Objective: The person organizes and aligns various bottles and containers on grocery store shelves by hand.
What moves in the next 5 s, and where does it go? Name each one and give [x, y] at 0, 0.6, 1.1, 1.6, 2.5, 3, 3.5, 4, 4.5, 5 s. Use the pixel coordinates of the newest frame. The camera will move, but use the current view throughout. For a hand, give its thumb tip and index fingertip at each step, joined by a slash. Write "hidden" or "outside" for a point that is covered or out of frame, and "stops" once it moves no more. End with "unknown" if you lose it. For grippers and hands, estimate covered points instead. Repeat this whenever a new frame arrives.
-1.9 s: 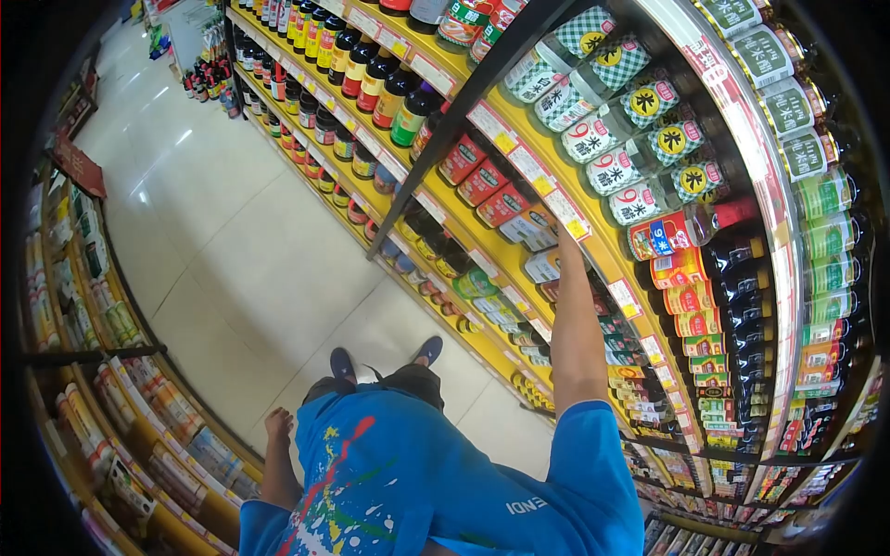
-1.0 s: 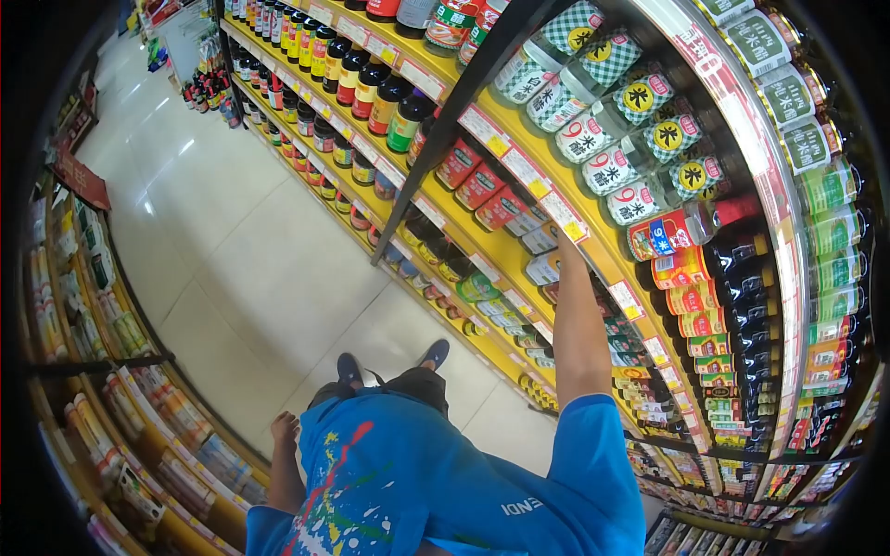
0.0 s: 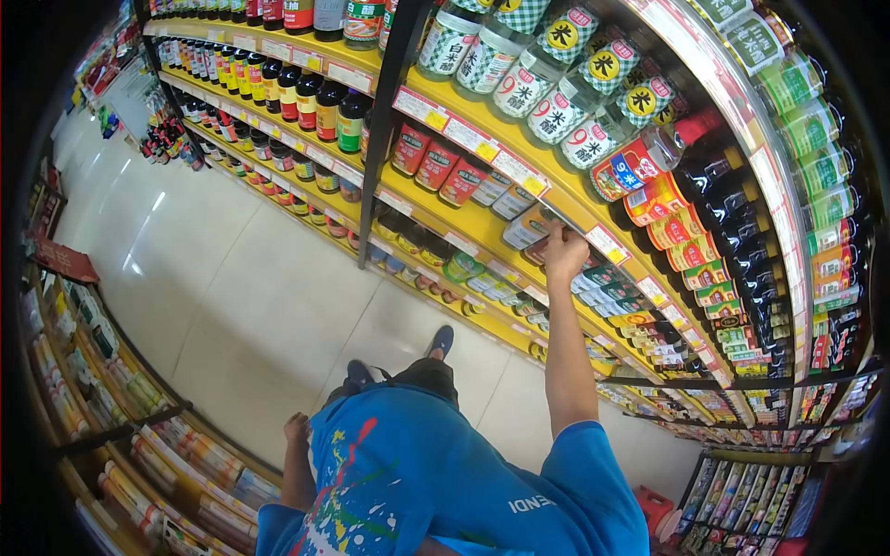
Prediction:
white and orange label bottle: [528, 227] [530, 226] [502, 215] [487, 200] stops
left hand: [305, 414]/[303, 410] [303, 415]/[302, 410] [305, 417]/[303, 411] [307, 425]/[308, 422] [303, 418]/[304, 420] [307, 427]/[305, 427] [308, 424]/[308, 421] [355, 316]/[353, 304] [514, 237]/[480, 213] [476, 210]/[484, 211]
right hand: [556, 224]/[560, 226] [563, 203]/[574, 203] [535, 188]/[545, 184] [510, 172]/[517, 170] unknown

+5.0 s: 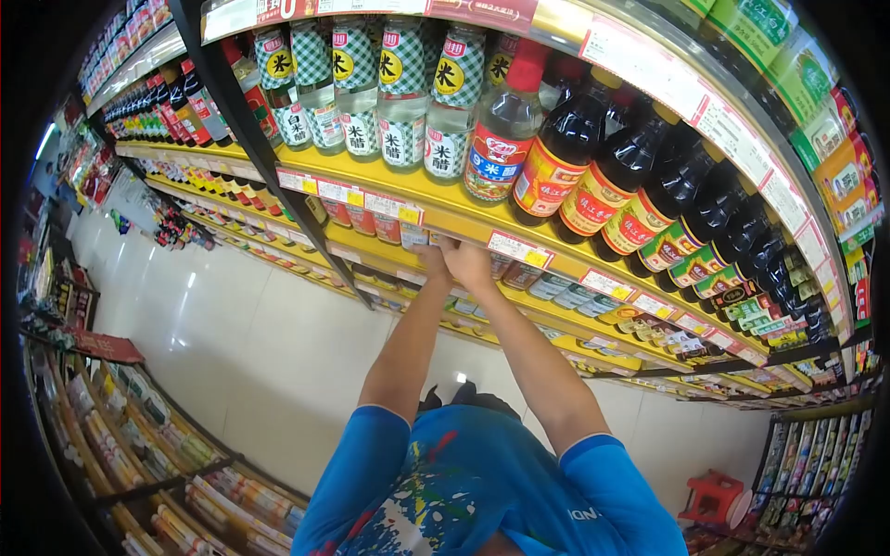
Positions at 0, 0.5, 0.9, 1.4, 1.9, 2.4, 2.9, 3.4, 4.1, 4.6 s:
left hand: [421, 240]/[435, 237] [465, 244]/[411, 246] [457, 255]/[411, 253] [472, 278]/[462, 269] [486, 280]/[479, 266] [492, 297]/[485, 278] [486, 296]/[479, 277] [483, 289]/[464, 266] [480, 279]/[451, 258] [475, 280]/[446, 263]
right hand: [443, 234]/[450, 225] [481, 263]/[485, 249] [492, 256]/[494, 262] [526, 242]/[529, 246] [512, 234]/[521, 227] [514, 231]/[522, 224] [509, 229]/[514, 220] [500, 226]/[506, 215] [508, 252]/[512, 253] [556, 259]/[560, 258]

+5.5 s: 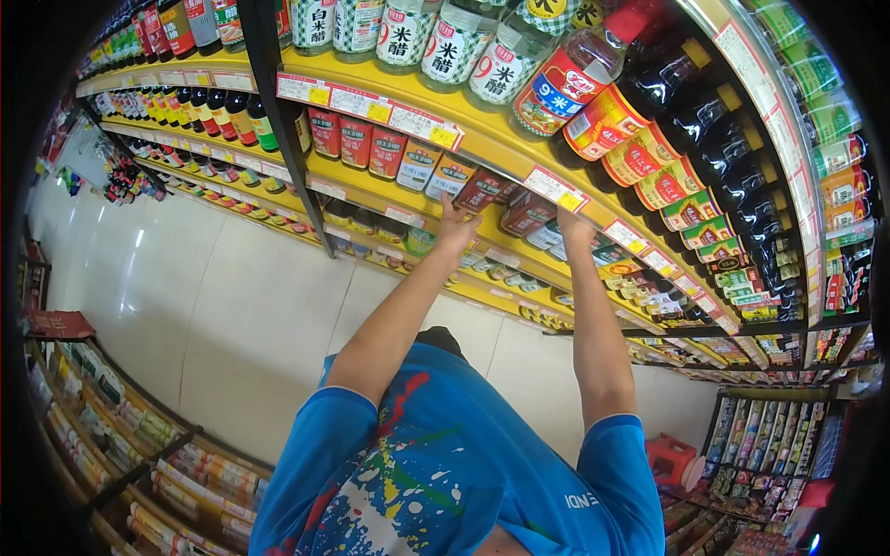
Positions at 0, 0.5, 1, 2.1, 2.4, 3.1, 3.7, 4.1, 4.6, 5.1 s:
dark red label bottle: [527, 214] [512, 207] [510, 208] stops
green and white label bottle: [547, 235] [547, 235] [547, 235] [556, 232] [554, 230] [541, 225] [531, 225] stops
left hand: [479, 217]/[444, 195] [483, 221]/[447, 198] [495, 228]/[459, 204] [509, 237]/[473, 212] [506, 235]/[472, 209] [529, 251]/[501, 223] [554, 255]/[532, 235] [565, 255]/[541, 240] [573, 252]/[549, 234] [573, 250]/[553, 223]
right hand: [562, 190]/[571, 185] [543, 184]/[548, 178] [539, 184]/[545, 180] [585, 215]/[599, 207] [583, 208]/[595, 200] [570, 201]/[575, 202] [584, 234]/[587, 233] [612, 242]/[615, 237] [618, 234]/[626, 230] [609, 233]/[616, 226]

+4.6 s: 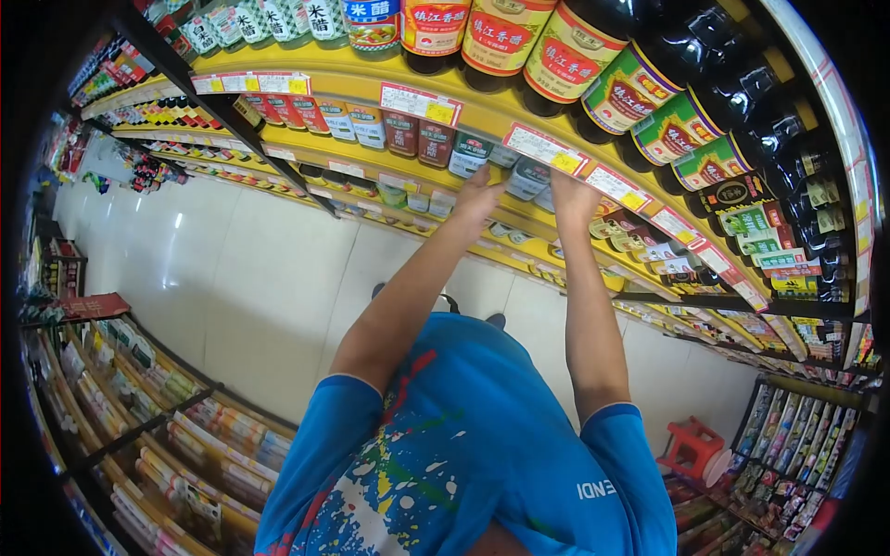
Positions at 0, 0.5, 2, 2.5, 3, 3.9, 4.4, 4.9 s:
green and white label bottle: [528, 178] [528, 182] [493, 177] [493, 173] [493, 175] [501, 175] [506, 177] [511, 179]
green and white label bottle: [548, 197] [548, 197] [548, 197] [551, 199] [555, 200] [529, 187] [525, 186] [521, 185]
left hand: [507, 183]/[487, 167] [519, 184]/[496, 155] [512, 195]/[496, 173] [524, 185]/[512, 172] [519, 179]/[514, 165] [538, 195]/[534, 176] [556, 187]/[554, 185] [547, 199]/[544, 192]
right hand: [557, 155]/[572, 149] [551, 155]/[564, 148] [523, 143]/[531, 141] [557, 172]/[565, 170] [605, 173]/[620, 168] [567, 155]/[586, 149] [570, 174]/[582, 169] [627, 215]/[631, 211]

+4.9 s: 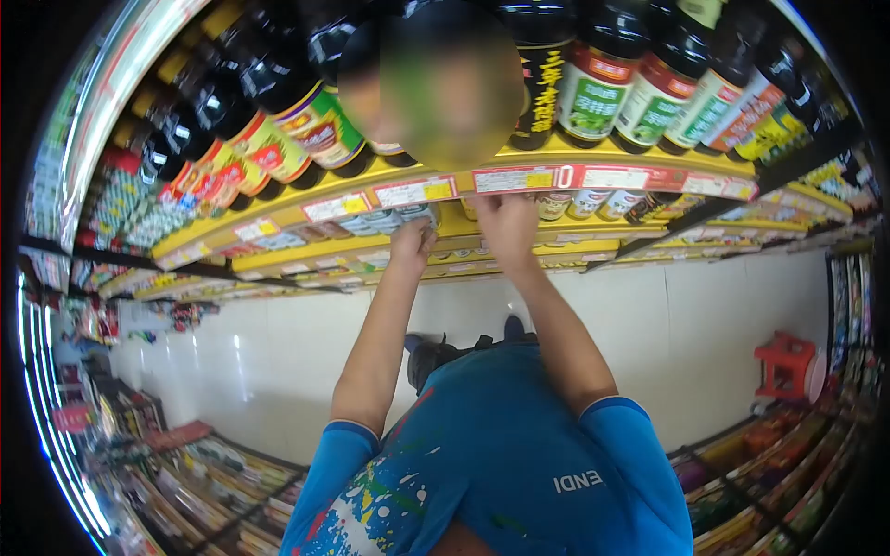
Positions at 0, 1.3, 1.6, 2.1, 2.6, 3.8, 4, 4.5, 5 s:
yellow label bottle: [473, 208] [446, 211] stops
beige label dark bottle: [513, 206] [513, 206] [513, 206] [514, 207] [494, 212] stops
beige label dark bottle: [553, 206] [553, 206] [553, 206] [553, 206] [553, 206] [553, 206] [548, 205] [535, 207] [524, 206]
left hand: [427, 219]/[423, 214] [451, 217]/[457, 213] [455, 220]/[458, 215] [478, 221]/[475, 215] [484, 227]/[482, 222] [500, 223]/[494, 216] [500, 224]/[494, 214] [505, 225]/[497, 211] [513, 224]/[505, 214]
right hand: [480, 195]/[486, 188] [439, 179]/[446, 169] [513, 195]/[521, 190] [516, 167]/[528, 153] [485, 171]/[494, 160] [568, 177]/[579, 173] [569, 166]/[579, 158] [545, 169]/[555, 158] [531, 166]/[545, 151]

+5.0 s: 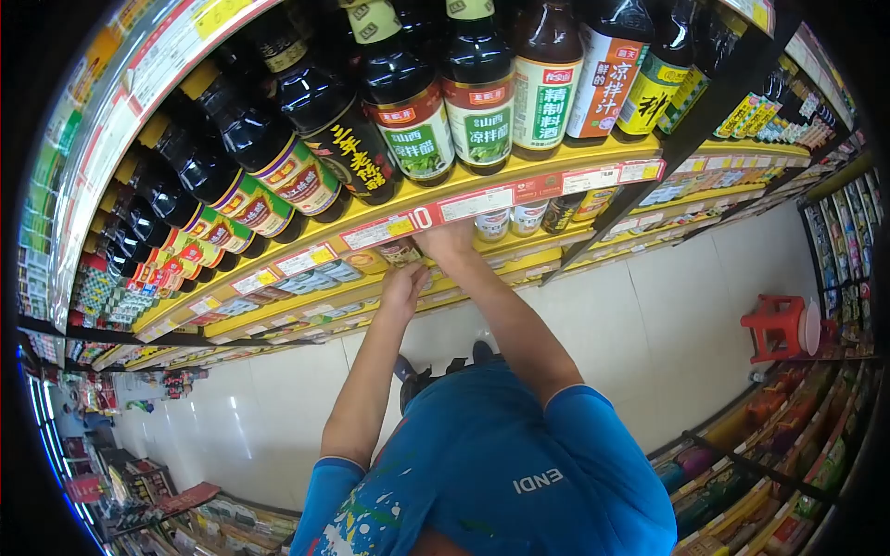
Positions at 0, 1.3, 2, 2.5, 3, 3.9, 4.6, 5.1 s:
white label bottle with red logo: [491, 224] [491, 224] [492, 223] [482, 226] [471, 230] [467, 226] [467, 226] hidden
left hand: [419, 263]/[413, 254] [494, 224]/[480, 201] [484, 196]/[483, 187] [474, 203]/[471, 190] [458, 209]/[458, 197] [523, 237]/[505, 204] [543, 187]/[538, 174] [521, 190]/[519, 182]
right hand: [406, 211]/[418, 192] [499, 260]/[510, 247] [488, 258]/[508, 232] [480, 256]/[505, 227] [470, 259]/[493, 227] [529, 244]/[544, 229] [525, 237]/[550, 217] [532, 251]/[544, 223]

